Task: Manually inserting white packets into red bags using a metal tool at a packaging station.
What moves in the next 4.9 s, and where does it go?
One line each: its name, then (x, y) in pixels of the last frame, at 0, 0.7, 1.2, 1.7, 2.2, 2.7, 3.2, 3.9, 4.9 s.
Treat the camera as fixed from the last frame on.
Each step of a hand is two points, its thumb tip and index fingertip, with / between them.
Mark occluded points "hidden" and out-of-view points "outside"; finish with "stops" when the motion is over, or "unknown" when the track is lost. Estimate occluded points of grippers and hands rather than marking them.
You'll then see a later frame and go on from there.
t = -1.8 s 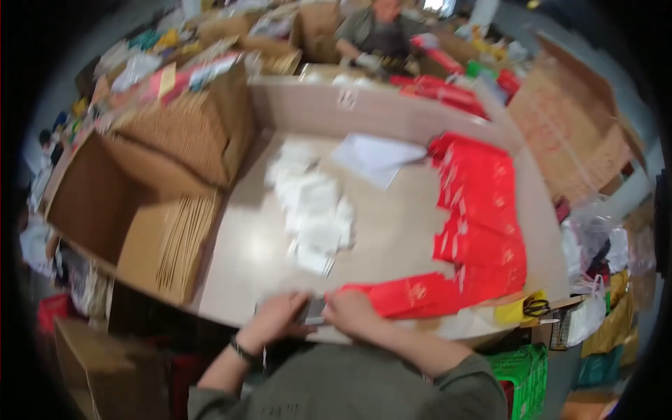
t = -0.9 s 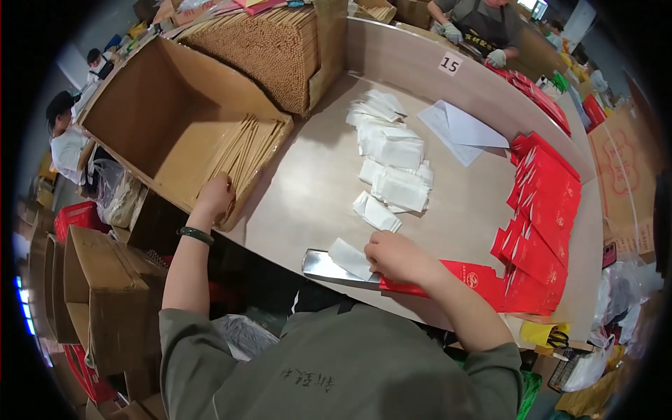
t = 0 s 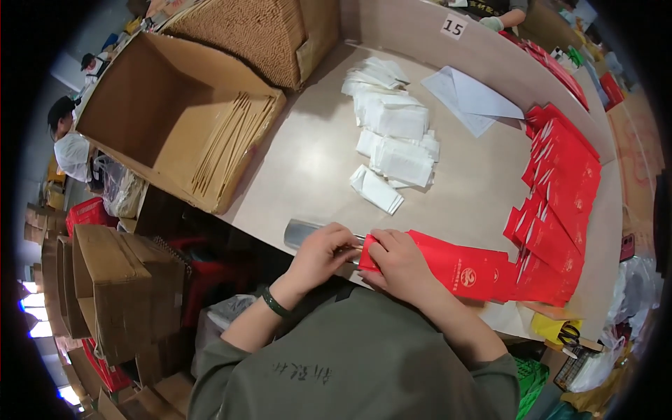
metal scoop tool: (321, 239) (376, 242) (412, 251) (343, 257) (324, 248) (324, 248) (324, 248) (324, 248) (409, 256)
red paper bag: (441, 265) (496, 244) (547, 244) hidden hidden hidden hidden hidden hidden
red paper bag: hidden hidden (472, 269) (449, 251) (429, 262) (429, 262) (440, 257) (442, 265) (552, 250)
white packet: hidden hidden hidden hidden (376, 189) (342, 249) (344, 250) hidden hidden
pair of wooden chopsticks: hidden hidden hidden hidden hidden (194, 129) (315, 195) (354, 249) hidden
left hand: (352, 252)/(350, 243) (337, 255)/(330, 237) (375, 287)/(372, 267) (339, 272)/(348, 238) (235, 173)/(228, 169) (203, 174)/(211, 171) (275, 231)/(282, 224) (346, 254)/(344, 246) (378, 289)/(375, 263)
right hand: (366, 275)/(372, 251) (425, 243)/(435, 247) (404, 269)/(418, 254) (386, 253)/(393, 255) (391, 198)/(396, 198) (368, 264)/(373, 261) (384, 272)/(389, 262) (373, 275)/(380, 253) (444, 270)/(446, 247)

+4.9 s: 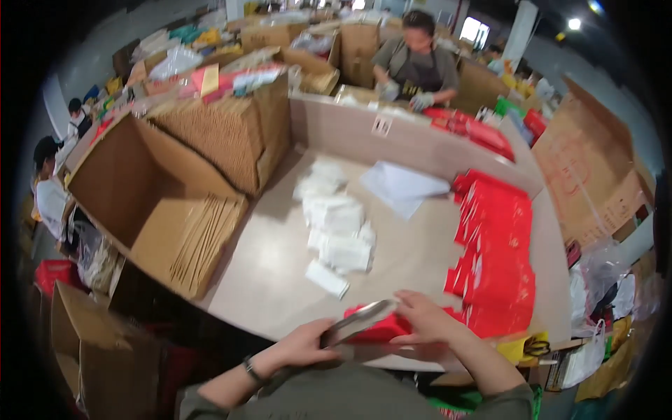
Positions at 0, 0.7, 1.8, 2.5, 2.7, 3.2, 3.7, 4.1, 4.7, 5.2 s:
metal scoop tool: (357, 320) (307, 326) (269, 314) (269, 314) (269, 314) (330, 320) (364, 316) (324, 318) (298, 327) (314, 324)
red paper bag: (391, 329) (405, 324) (389, 322) (383, 327) (386, 325) (429, 310) (486, 278) hidden hidden hidden
pair of wooden chopsticks: hidden hidden (193, 223) (278, 295) (308, 315) hidden hidden hidden hidden hidden
left hand: (340, 356)/(335, 336) (310, 347)/(310, 315) (190, 260)/(191, 263) (312, 330)/(308, 322) (306, 319)/(296, 305) (290, 332)/(286, 311) (334, 354)/(337, 331) (304, 347)/(304, 316) (322, 344)/(321, 312) (326, 345)/(330, 311)
right hand: (397, 332)/(395, 313) (347, 326)/(356, 328) (333, 327)/(334, 322) (328, 343)/(331, 326) (335, 335)/(338, 320) (365, 320)/(371, 315) (358, 335)/(369, 320) (359, 323)/(365, 323) (349, 325)/(357, 325) (350, 326)/(358, 326)

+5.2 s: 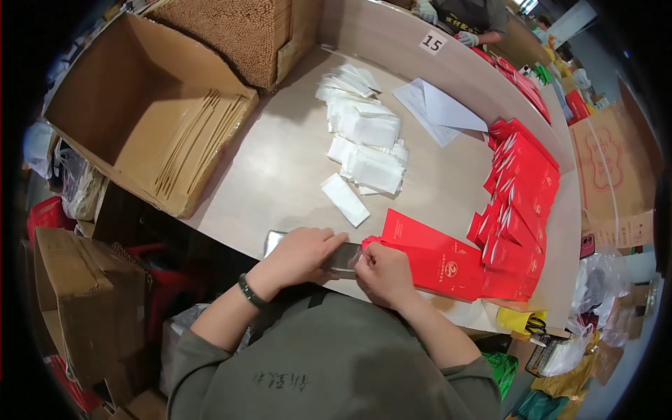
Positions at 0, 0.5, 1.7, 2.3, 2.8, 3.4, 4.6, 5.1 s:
metal scoop tool: (336, 257) (310, 252) (308, 240) (308, 240) (363, 246) (337, 242) (305, 244) (305, 244)
red paper bag: (428, 264) (401, 261) (419, 261) (426, 274) (515, 237) hidden hidden hidden
white packet: (345, 199) (345, 199) (345, 199) (345, 199) (345, 199) (345, 199) (314, 251) (319, 250)
pair of wooden chopsticks: hidden hidden hidden hidden hidden hidden (195, 125) (309, 254)
left hand: (333, 277)/(343, 237) (324, 263)/(326, 226) (264, 245)/(267, 241) (335, 264)/(331, 235) (332, 291)/(330, 264) (304, 271)/(299, 241) (192, 164)/(189, 159) (284, 254)/(287, 247)
right hand: (363, 258)/(371, 259) (384, 282)/(394, 253) (358, 277)/(368, 257) (345, 275)/(347, 255) (413, 268)/(422, 248) (358, 262)/(371, 264) (344, 264)/(346, 256) (351, 281)/(361, 267)

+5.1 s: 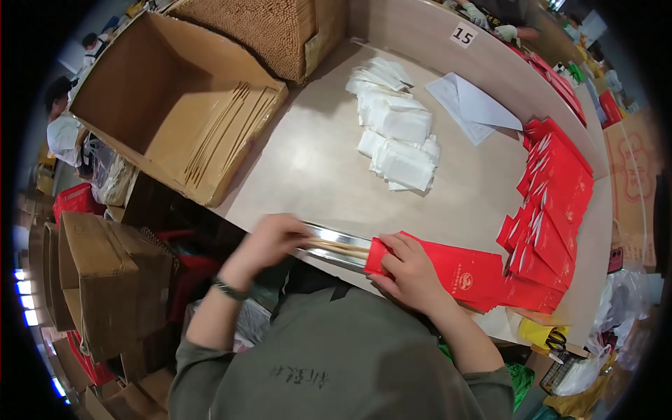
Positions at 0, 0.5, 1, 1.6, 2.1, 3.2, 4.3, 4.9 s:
metal scoop tool: (334, 247) (334, 247) (378, 223) (372, 233) (333, 237) (333, 237) (333, 237) (373, 235)
red paper bag: (439, 272) (446, 276) (544, 241) hidden hidden hidden hidden hidden
red paper bag: hidden hidden (437, 270) (452, 274) (440, 268) (445, 270) (454, 277) (541, 259)
left hand: (311, 247)/(315, 240) (376, 262)/(377, 230) (346, 274)/(341, 252) (334, 257)/(330, 227) (314, 215)/(311, 182) (210, 154)/(211, 154) (385, 265)/(388, 229) (343, 277)/(345, 255)
right hand: (375, 278)/(387, 265) (379, 267)/(386, 246) (441, 251)/(455, 240) (391, 256)/(404, 255) (397, 224)/(401, 223) (382, 264)/(380, 247) (385, 266)/(390, 248) (431, 267)/(445, 245)

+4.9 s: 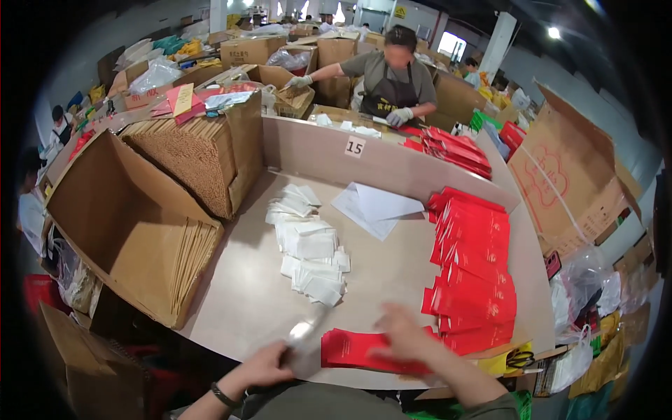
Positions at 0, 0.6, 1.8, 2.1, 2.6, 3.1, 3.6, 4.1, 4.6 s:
metal scoop tool: (304, 334) (303, 335) (274, 344) (274, 344) (274, 344) (286, 353) (371, 359) (297, 347) (268, 350)
red paper bag: (373, 352) (388, 346) (381, 346) (376, 348) (375, 350) (382, 347) hidden hidden hidden
red paper bag: hidden hidden hidden hidden hidden hidden (382, 336) (367, 340) (333, 352)
pair of wooden chopsticks: hidden hidden (172, 240) (269, 353) (288, 340) hidden hidden hidden hidden
left hand: (295, 373)/(292, 356) (285, 361)/(277, 336) (172, 280)/(173, 280) (234, 350)/(235, 349) (272, 340)/(266, 333) (282, 357)/(277, 337) (340, 382)/(338, 359) (277, 371)/(275, 343) (193, 276)/(184, 267)
right hand: (371, 348)/(378, 327) (333, 343)/(345, 345) (305, 351)/(308, 344) (323, 366)/(327, 351) (312, 363)/(315, 345) (316, 364)/(312, 355) (338, 363)/(340, 342) (333, 344)/(342, 347) (342, 288)/(344, 288)

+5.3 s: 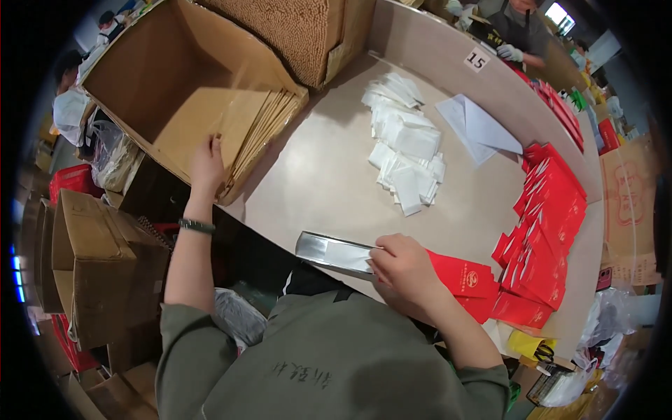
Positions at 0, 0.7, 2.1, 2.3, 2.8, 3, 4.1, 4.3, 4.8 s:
metal scoop tool: (336, 255) (336, 255) (378, 236) (370, 252) (346, 241) (346, 241) (346, 241) (346, 241) (387, 232)
red paper bag: hidden hidden (454, 283) (452, 284) (434, 275) (434, 275) (436, 282) (441, 285) (540, 255)
pair of wooden chopsticks: (232, 103) (354, 258) hidden hidden hidden hidden hidden hidden hidden
pair of wooden chopsticks: hidden hidden hidden hidden hidden (255, 131) (351, 240) hidden hidden
left hand: (222, 145)/(222, 147) (339, 257)/(344, 249) (344, 269)/(343, 245) (329, 278)/(335, 243) (266, 160)/(255, 146) (241, 156)/(235, 154) (347, 242)/(341, 224) (380, 269)/(382, 240) (348, 268)/(340, 244)
right hand: (375, 268)/(379, 263) (372, 283)/(385, 266) (404, 264)/(418, 269) (399, 259)/(409, 266) (416, 225)/(422, 228) (411, 212)/(419, 209) (375, 277)/(387, 259) (379, 276)/(386, 255) (466, 247)/(476, 248)

